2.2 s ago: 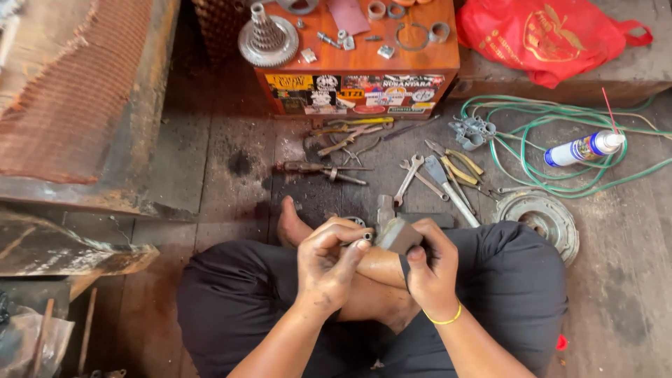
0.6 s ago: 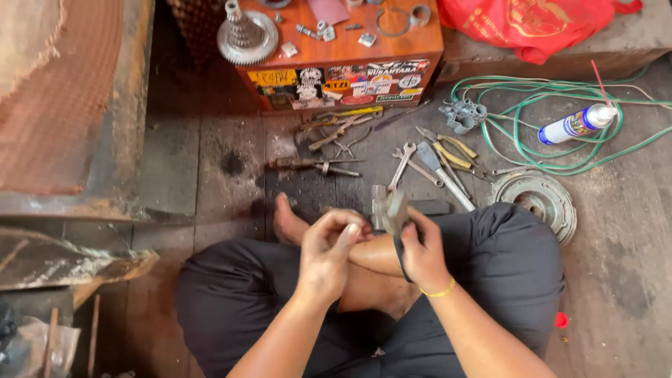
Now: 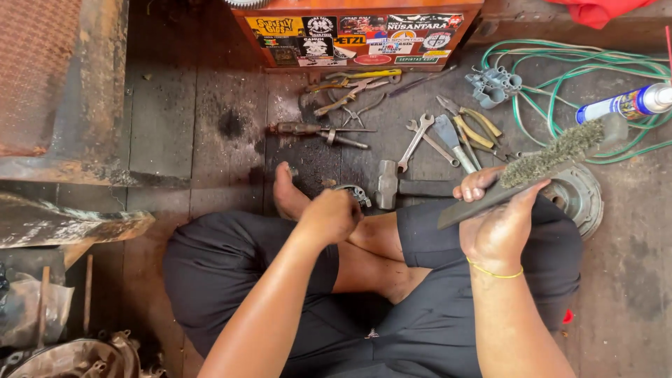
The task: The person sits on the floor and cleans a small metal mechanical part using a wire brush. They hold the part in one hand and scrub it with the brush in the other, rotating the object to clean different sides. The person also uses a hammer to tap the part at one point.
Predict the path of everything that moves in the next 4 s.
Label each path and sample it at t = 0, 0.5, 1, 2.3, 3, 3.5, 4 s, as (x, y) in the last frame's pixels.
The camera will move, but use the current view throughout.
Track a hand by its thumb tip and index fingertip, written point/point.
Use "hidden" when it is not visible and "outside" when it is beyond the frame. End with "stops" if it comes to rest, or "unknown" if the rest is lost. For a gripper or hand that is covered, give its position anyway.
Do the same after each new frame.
wire brush: (530, 173) (524, 168) (528, 170) (439, 204) (409, 202) (388, 192) (381, 200)
small threaded metal fitting: hidden hidden hidden (397, 223) (391, 210) hidden hidden
left hand: (354, 213)/(357, 219) (355, 208)/(353, 211) (355, 211)/(347, 209) (417, 238)/(408, 214) (398, 228)/(393, 212) (351, 217)/(346, 210) unknown
right hand: (556, 181)/(483, 187) (547, 175)/(475, 188) (550, 179)/(477, 193) (408, 225)/(403, 208) (420, 221)/(404, 209) (403, 216)/(399, 207) (403, 223)/(401, 205)

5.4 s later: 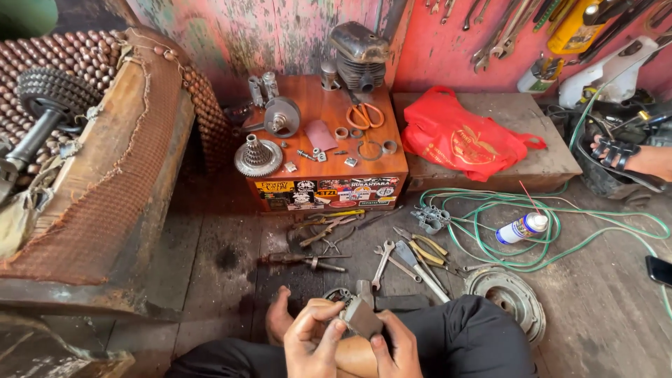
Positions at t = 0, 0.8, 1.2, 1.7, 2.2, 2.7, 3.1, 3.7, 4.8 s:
wire brush: (361, 318) (385, 314) (364, 322) (361, 323) (363, 312) (368, 314) (371, 323) (373, 322) (388, 305)
small threaded metal fitting: hidden (341, 304) (347, 323) (344, 322) (348, 323) (347, 320) (353, 324) (342, 322) (355, 318)
right hand: (374, 332)/(369, 322) (389, 333)/(386, 319) (372, 335)/(370, 326) (369, 337)/(370, 328) (369, 331)/(372, 324) (372, 333)/(370, 324) (377, 339)/(370, 324) (383, 338)/(379, 328) (390, 323)/(388, 313)

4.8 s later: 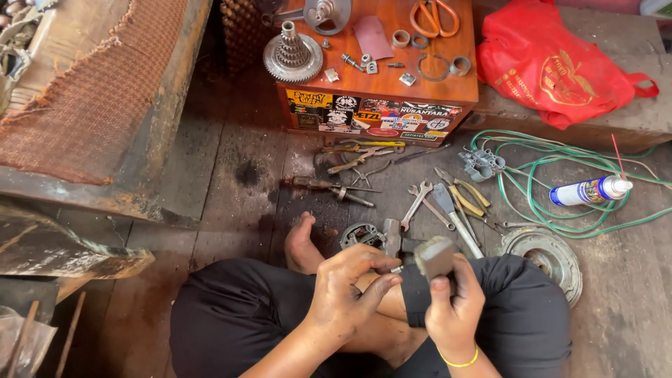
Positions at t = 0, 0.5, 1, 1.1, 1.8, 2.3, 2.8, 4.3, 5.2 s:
wire brush: (435, 260) (412, 271) (404, 270) (389, 278) (464, 226) (432, 219) stops
small threaded metal fitting: (396, 270) (393, 272) (385, 269) (366, 261) (379, 236) (371, 242) (428, 225) (395, 287) (386, 283)
round metal housing: (361, 237) (361, 237) (361, 237) (361, 237) (361, 237) (359, 239) (357, 232) (365, 302) (363, 299)
left hand: (397, 282)/(395, 265) (390, 282)/(390, 270) (382, 277)/(381, 275) (368, 270)/(370, 267) (376, 245)/(374, 229) (369, 239)/(366, 217) (357, 235)/(350, 215) (385, 286)/(382, 302) (381, 285)/(377, 286)
right hand: (432, 279)/(427, 265) (413, 291)/(409, 271) (401, 291)/(401, 270) (393, 295)/(393, 280) (417, 233)/(427, 218) (395, 235)/(394, 228) (431, 214)/(429, 202) (400, 290)/(401, 283) (392, 279)/(395, 282)

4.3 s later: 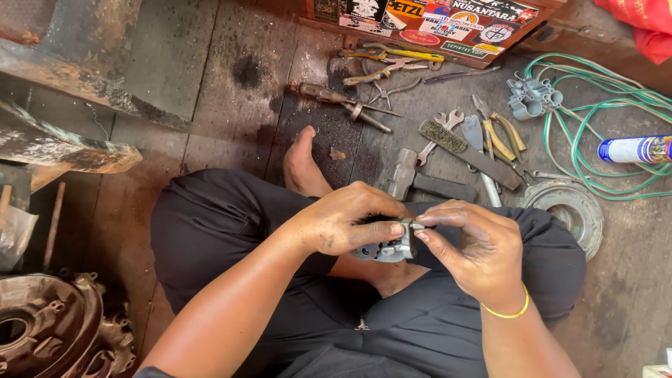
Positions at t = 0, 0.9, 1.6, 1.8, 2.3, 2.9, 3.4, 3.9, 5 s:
small threaded metal fitting: (416, 226) (404, 218) (406, 217) (410, 214) (406, 210) (403, 210) (399, 214) (392, 202) (401, 258)
round metal housing: (382, 239) (376, 233) (377, 233) (376, 231) (377, 223) (376, 222) (386, 224) (383, 207) (379, 326)
left hand: (407, 223)/(397, 238) (399, 220)/(393, 220) (400, 221)/(394, 218) (398, 217)/(395, 215) (396, 217)/(392, 206) (397, 216)/(393, 203) (396, 222)/(389, 211) (391, 217)/(382, 202) (396, 297)/(395, 275)
right hand: (420, 230)/(423, 222) (413, 215)/(414, 219) (417, 207)/(413, 227) (423, 208)/(418, 227) (421, 199)/(421, 232) (415, 202)/(412, 220) (410, 207)/(409, 227) (401, 202)/(409, 217) (415, 248)/(411, 254)

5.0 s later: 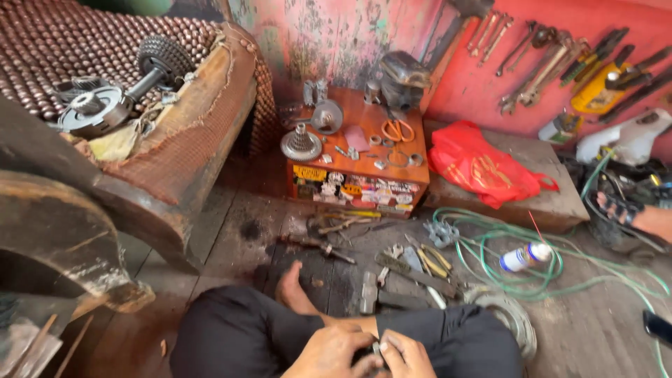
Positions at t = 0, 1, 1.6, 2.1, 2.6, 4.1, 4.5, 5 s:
small threaded metal fitting: (376, 348) (325, 321) (292, 295) hidden hidden hidden (345, 294) (345, 294)
round metal housing: (363, 357) (339, 359) (300, 330) (303, 275) (343, 285) (347, 301) stops
short dark metal pin: (371, 155) (371, 155) (371, 155) (358, 204) (379, 292) (378, 296) (424, 338) (411, 332)
left hand: (375, 362)/(372, 350) (324, 332)/(351, 332) (288, 311)/(305, 314) (306, 281)/(318, 260) (351, 299)/(346, 281) (373, 317)/(381, 289) (404, 364)/(421, 339) (385, 353)/(399, 327)
right hand: (387, 347)/(386, 355) outside (353, 210)/(353, 203) (359, 206)/(365, 198) (392, 305)/(390, 292) (381, 318)/(376, 318) (418, 351)/(411, 348) (404, 337)/(401, 337)

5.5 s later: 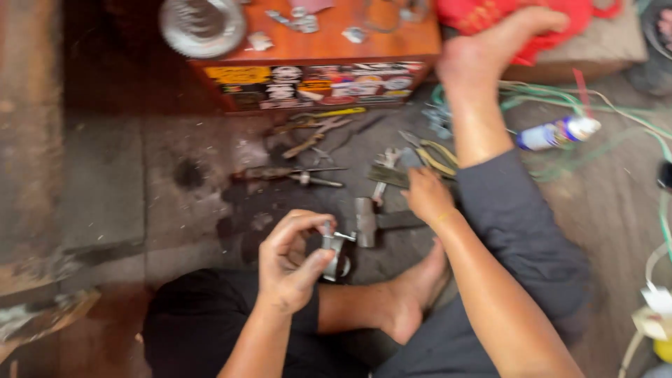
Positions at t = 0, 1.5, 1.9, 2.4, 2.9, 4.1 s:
wire brush: (412, 181) (411, 274) (459, 312) (505, 351) (461, 333) (505, 288)
short dark metal pin: (328, 233) (434, 329) (459, 350) (479, 361) (471, 360) (448, 343)
left hand: (334, 255)/(330, 225) (438, 346)/(428, 301) (451, 363)/(448, 329) outside/(466, 341) (456, 368)/(460, 343) (448, 350)/(462, 337)
right hand: (407, 191)/(412, 179) (410, 298)/(402, 261) (433, 315)/(427, 283) (465, 352)/(464, 312) (443, 324)/(430, 306) (438, 336)/(433, 310)

